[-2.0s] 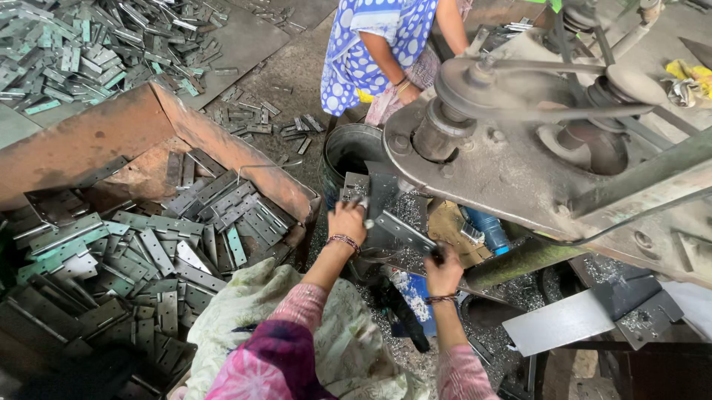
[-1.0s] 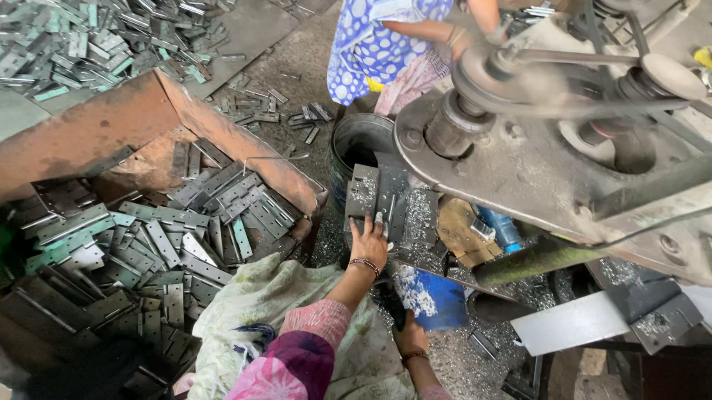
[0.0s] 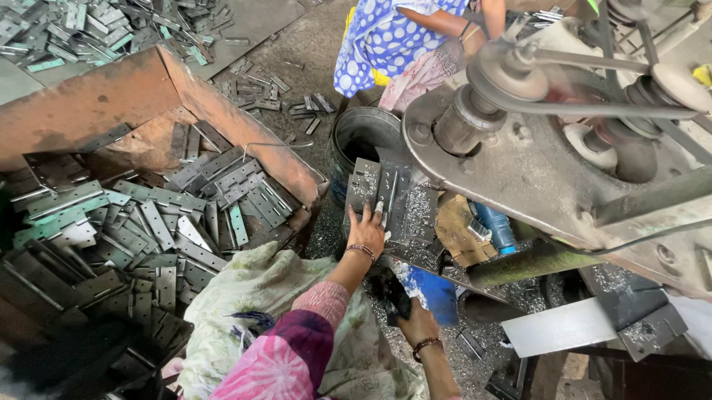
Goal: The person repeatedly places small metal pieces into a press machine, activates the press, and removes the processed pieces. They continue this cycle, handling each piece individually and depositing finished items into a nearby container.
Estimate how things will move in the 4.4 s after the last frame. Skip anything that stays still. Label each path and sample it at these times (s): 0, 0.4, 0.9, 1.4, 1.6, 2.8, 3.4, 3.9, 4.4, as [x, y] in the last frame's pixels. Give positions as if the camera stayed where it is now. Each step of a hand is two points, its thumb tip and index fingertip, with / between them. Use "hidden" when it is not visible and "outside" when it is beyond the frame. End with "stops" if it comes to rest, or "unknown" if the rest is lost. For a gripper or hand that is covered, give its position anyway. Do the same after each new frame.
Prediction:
steel hinge: [392, 198] [392, 192] [397, 193] [393, 184] [400, 179] stops
steel hinge: hidden hidden hidden hidden hidden [249, 226] [252, 217] [393, 220] [388, 218]
black press lever handle: [394, 296] [389, 297] [388, 305] [390, 301] [388, 305] [415, 305] [401, 301] [398, 294] [393, 292]
left hand: [380, 233]/[379, 221] [384, 228]/[378, 221] [383, 229]/[380, 220] [381, 217]/[379, 207] [381, 219]/[379, 212] [257, 228]/[258, 229] [256, 231]/[240, 220] [390, 256]/[394, 232] [388, 253]/[383, 248]
right hand: [395, 320]/[407, 308] [391, 319]/[407, 305] [386, 325]/[403, 305] [397, 328]/[408, 307] [386, 324]/[403, 303] [408, 324]/[422, 303] [402, 323]/[415, 306] [403, 320]/[416, 305] [397, 318]/[410, 306]

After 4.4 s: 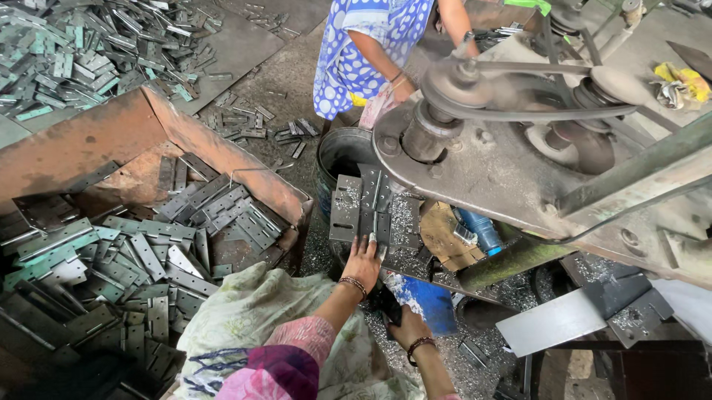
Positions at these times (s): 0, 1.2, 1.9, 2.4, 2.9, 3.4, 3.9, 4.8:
steel hinge: [374, 230] [375, 223] [379, 211] [374, 215] [376, 215] [380, 200] [379, 203] [384, 196]
left hand: [376, 264]/[371, 259] [374, 251]/[371, 244] [372, 240]/[366, 233] [372, 245]/[367, 237] [368, 251]/[365, 238] [374, 233]/[371, 223] [371, 240]/[370, 224] [370, 225]/[370, 214]

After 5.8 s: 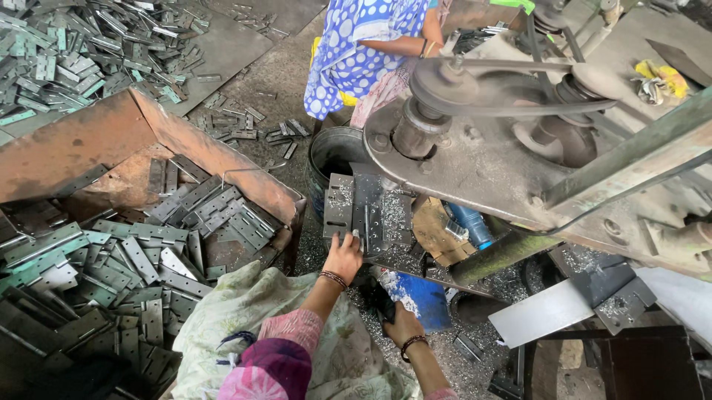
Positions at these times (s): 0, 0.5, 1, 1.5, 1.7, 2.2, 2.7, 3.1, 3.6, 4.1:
steel hinge: [367, 228] [389, 249] [366, 234] [364, 221] [366, 222] [365, 220] [362, 207] [365, 208] [368, 198] [367, 190]
black press lever handle: [379, 300] [390, 315] [390, 315] [387, 310] [381, 318] [381, 317] [384, 315] [390, 309] [392, 311] [394, 318]
left hand: [356, 258]/[356, 249] [365, 243]/[363, 241] [351, 243]/[350, 222] [361, 249]/[358, 239] [363, 250]/[359, 242] [363, 249]/[361, 240] [364, 236]/[359, 230] [361, 245]/[358, 235] [361, 233]/[359, 223] [357, 220]/[354, 207]
right hand: [386, 323]/[395, 311] [403, 273]/[409, 266] [381, 263]/[381, 247] [397, 345]/[409, 330] [392, 347]/[407, 332] [388, 342]/[405, 332] [396, 349]/[410, 334] [402, 338]/[414, 333] [404, 344]/[417, 339] [397, 341]/[411, 332]

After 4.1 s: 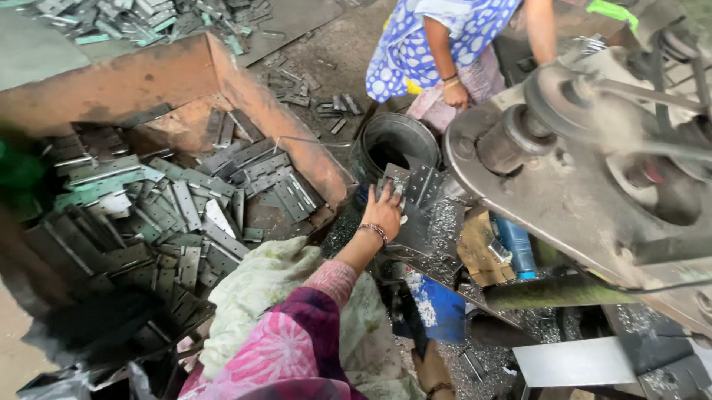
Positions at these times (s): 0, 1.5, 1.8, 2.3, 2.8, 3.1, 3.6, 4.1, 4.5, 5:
steel hinge: hidden [273, 212] [271, 215] [288, 208] [405, 224] [406, 224] [404, 212] [409, 204] stops
black press lever handle: [413, 321] hidden hidden [415, 316] [413, 306] [414, 306] [396, 313] [401, 315] [412, 301] [400, 314]
left hand: [399, 215]/[397, 200] [284, 221]/[286, 216] [279, 230]/[282, 219] [293, 213]/[279, 200] [396, 256]/[405, 236] [407, 250]/[405, 231] [394, 245]/[393, 242] [397, 233]/[391, 225] [404, 237]/[398, 232] [399, 235]/[395, 223]

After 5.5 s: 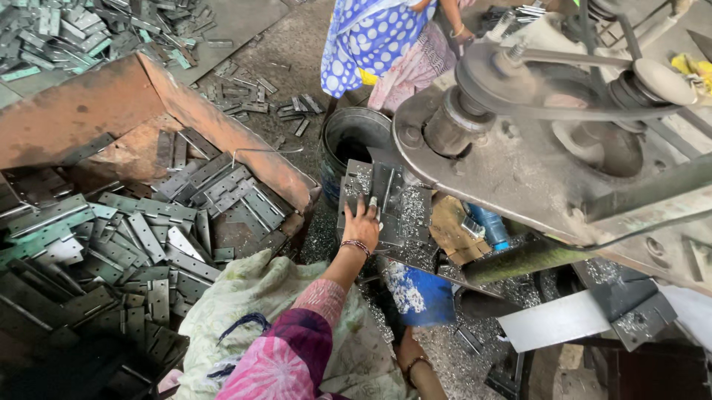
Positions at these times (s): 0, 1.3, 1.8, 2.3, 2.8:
steel hinge: [386, 191] [375, 229] [400, 244] [384, 229] [377, 228]
left hand: [378, 229]/[374, 217] [361, 259]/[361, 250] [375, 237]/[372, 235] [366, 233]/[366, 208] [376, 253]/[371, 241]
right hand: [394, 344]/[406, 331] [401, 337]/[411, 326] [415, 276]/[425, 263] [403, 259]/[405, 245] [391, 281]/[395, 264]

